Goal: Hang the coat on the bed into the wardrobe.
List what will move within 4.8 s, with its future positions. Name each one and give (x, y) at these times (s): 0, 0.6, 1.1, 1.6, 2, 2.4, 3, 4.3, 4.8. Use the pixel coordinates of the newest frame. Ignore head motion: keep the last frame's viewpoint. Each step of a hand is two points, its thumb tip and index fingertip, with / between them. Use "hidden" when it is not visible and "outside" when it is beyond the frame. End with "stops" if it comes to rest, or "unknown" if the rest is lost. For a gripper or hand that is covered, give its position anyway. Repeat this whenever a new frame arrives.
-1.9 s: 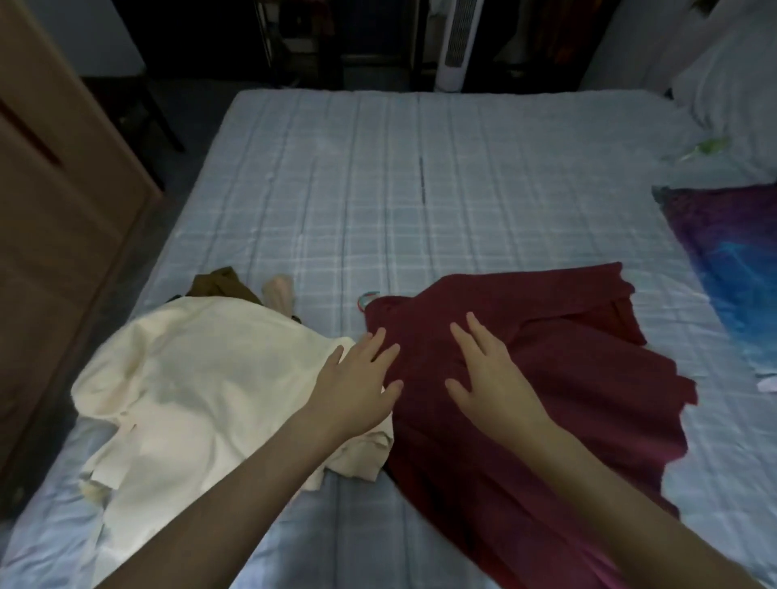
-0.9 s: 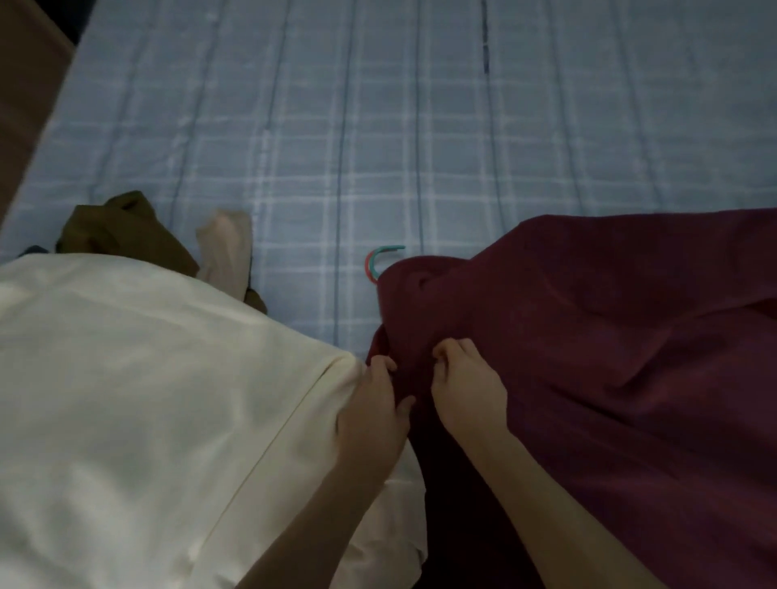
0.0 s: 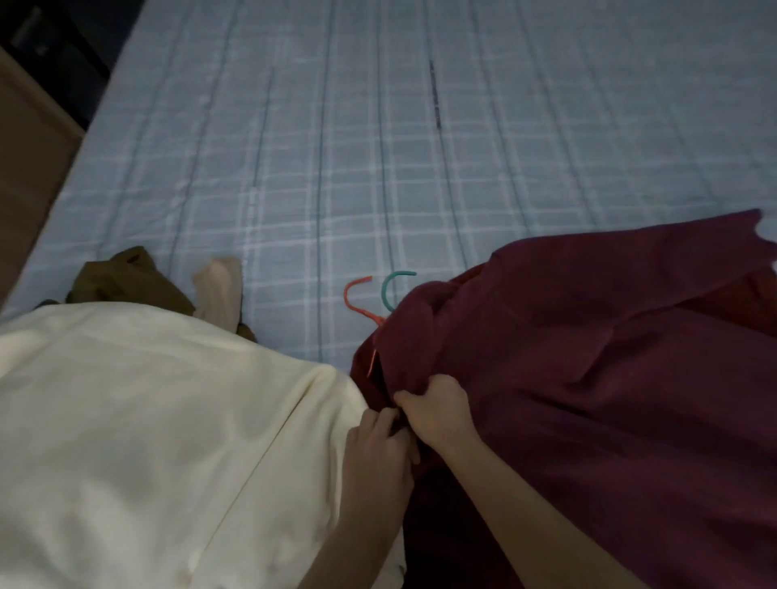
burgundy coat on a teal hanger: (613, 425) (713, 460) outside outside outside outside hidden hidden hidden
left hand: (403, 467)/(412, 462) (455, 475)/(501, 472) outside unknown
right hand: (394, 394)/(417, 408) (637, 461)/(598, 457) unknown

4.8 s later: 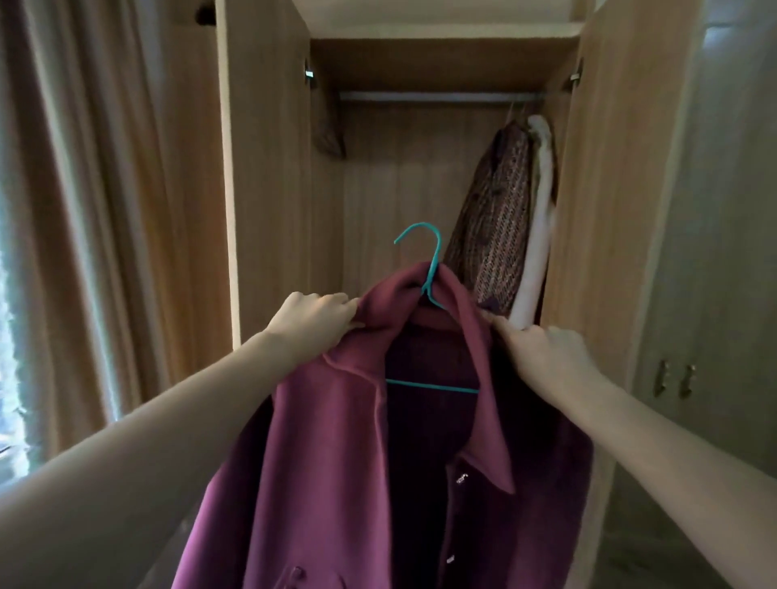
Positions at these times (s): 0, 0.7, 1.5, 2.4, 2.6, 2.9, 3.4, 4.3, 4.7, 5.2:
burgundy coat on a teal hanger: (407, 468) (426, 359) (421, 292) (457, 244) (463, 237) (477, 228) (489, 208) (505, 200) (505, 223) (505, 223)
left hand: (367, 319)/(357, 303) (399, 261)/(390, 251) (400, 226)/(394, 218) (437, 185)/(430, 178) (447, 178)/(441, 172) (457, 174)/(453, 173) (462, 150)/(462, 148) (480, 195)/(483, 183) (484, 212)/(485, 202) (466, 250)/(468, 235)
right hand: (511, 333)/(487, 311) (491, 271)/(483, 263) (458, 231)/(460, 223) (487, 188)/(487, 182) (490, 180)/(492, 175) (489, 174)/(490, 170) (487, 151)/(498, 146) (502, 126)/(508, 122) (499, 164)/(506, 145) (476, 243)/(488, 224)

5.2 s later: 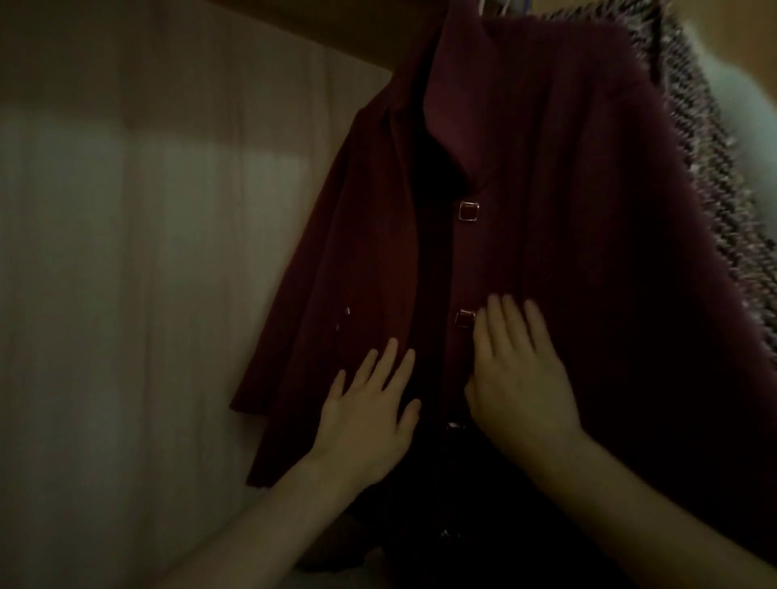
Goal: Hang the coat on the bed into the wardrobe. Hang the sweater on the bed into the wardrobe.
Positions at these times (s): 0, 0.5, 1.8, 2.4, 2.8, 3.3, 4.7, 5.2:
left hand: (416, 397)/(409, 342) outside/(353, 541) unknown
right hand: (459, 369)/(485, 302) outside/(466, 538) unknown

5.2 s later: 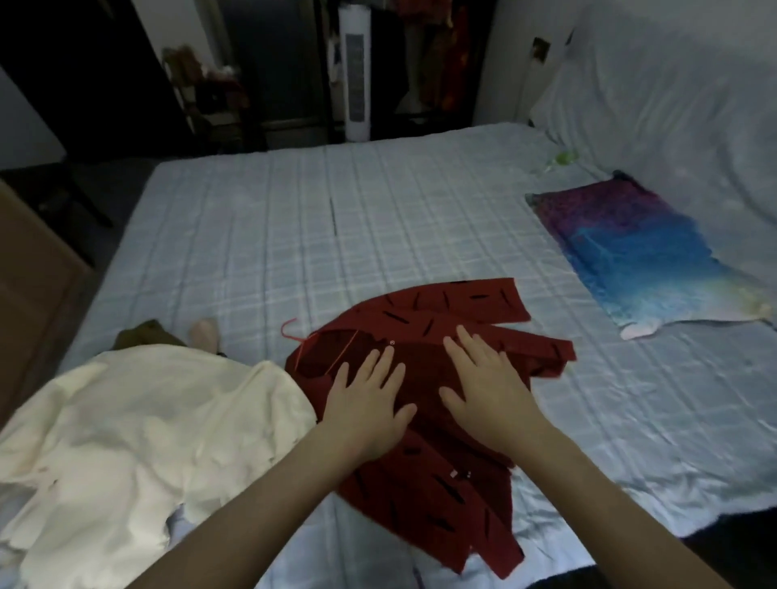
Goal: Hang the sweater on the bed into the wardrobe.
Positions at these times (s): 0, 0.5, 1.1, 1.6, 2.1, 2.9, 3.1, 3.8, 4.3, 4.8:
red sweater with black dashes on an orange hanger: (431, 401) (431, 401) (406, 383) (399, 379) (394, 380) (396, 383) (396, 385) (406, 320) (425, 265) (422, 294)
left hand: (414, 399)/(402, 355) (366, 381)/(342, 362) (343, 380)/(327, 389) (338, 374)/(331, 392) (342, 367)/(339, 381) (310, 380)/(296, 375) (318, 363)/(311, 367) (358, 274)/(360, 269) (400, 205)/(419, 187) (279, 136)/(286, 95)
right hand: (439, 384)/(447, 330) (393, 357)/(394, 330) (375, 345)/(376, 329) (359, 341)/(360, 345) (349, 356)/(347, 358) (355, 349)/(330, 324) (356, 347)/(335, 327) (392, 237)/(385, 213) (381, 153)/(385, 165) (405, 177)/(354, 179)

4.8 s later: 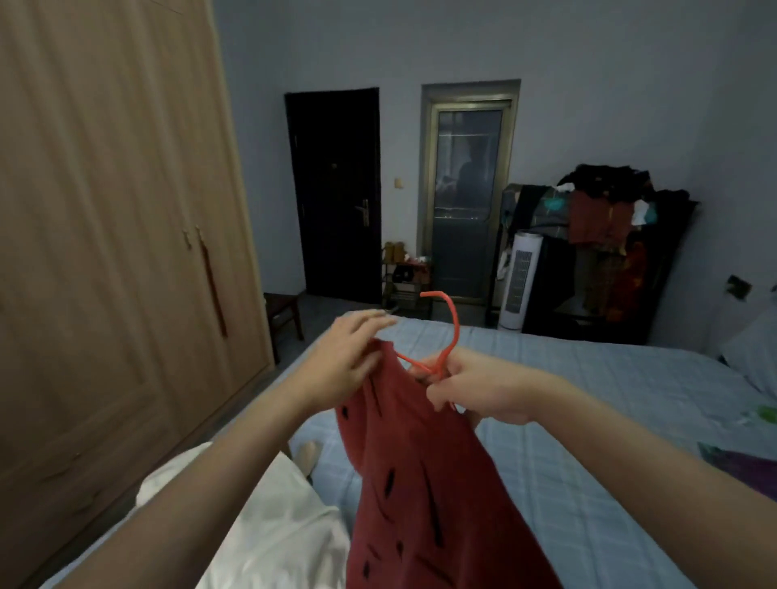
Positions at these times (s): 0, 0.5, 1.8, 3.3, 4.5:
red sweater with black dashes on an orange hanger: (431, 504) (321, 516) hidden outside outside
left hand: (377, 352)/(392, 329) (231, 374)/(235, 370) unknown
right hand: (438, 405)/(407, 394) (385, 423)/(377, 412) unknown

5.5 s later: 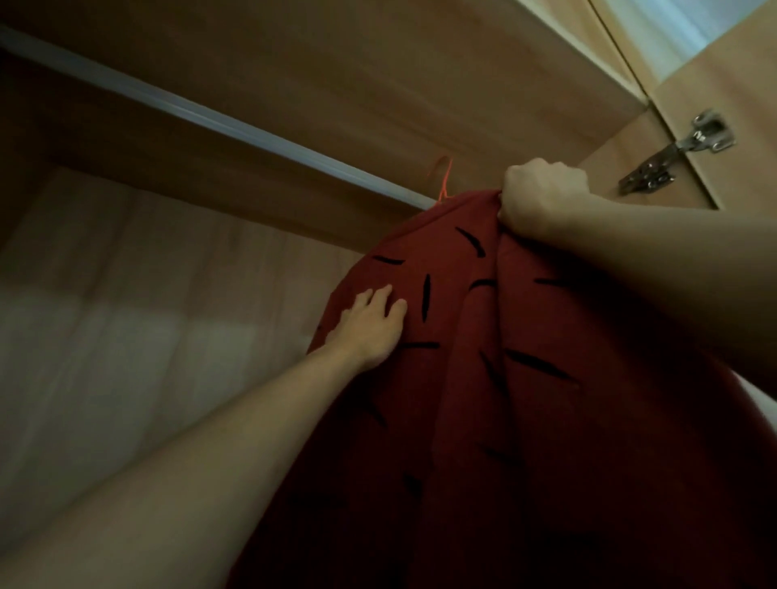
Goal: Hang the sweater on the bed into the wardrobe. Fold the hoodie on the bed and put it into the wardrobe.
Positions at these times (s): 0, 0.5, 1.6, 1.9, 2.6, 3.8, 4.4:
red sweater with black dashes on an orange hanger: (486, 413) (482, 439) outside outside outside hidden hidden
left hand: (402, 300)/(388, 285) (440, 458)/(417, 413) outside unknown
right hand: (514, 190)/(521, 188) (485, 262)/(494, 246) outside outside unknown

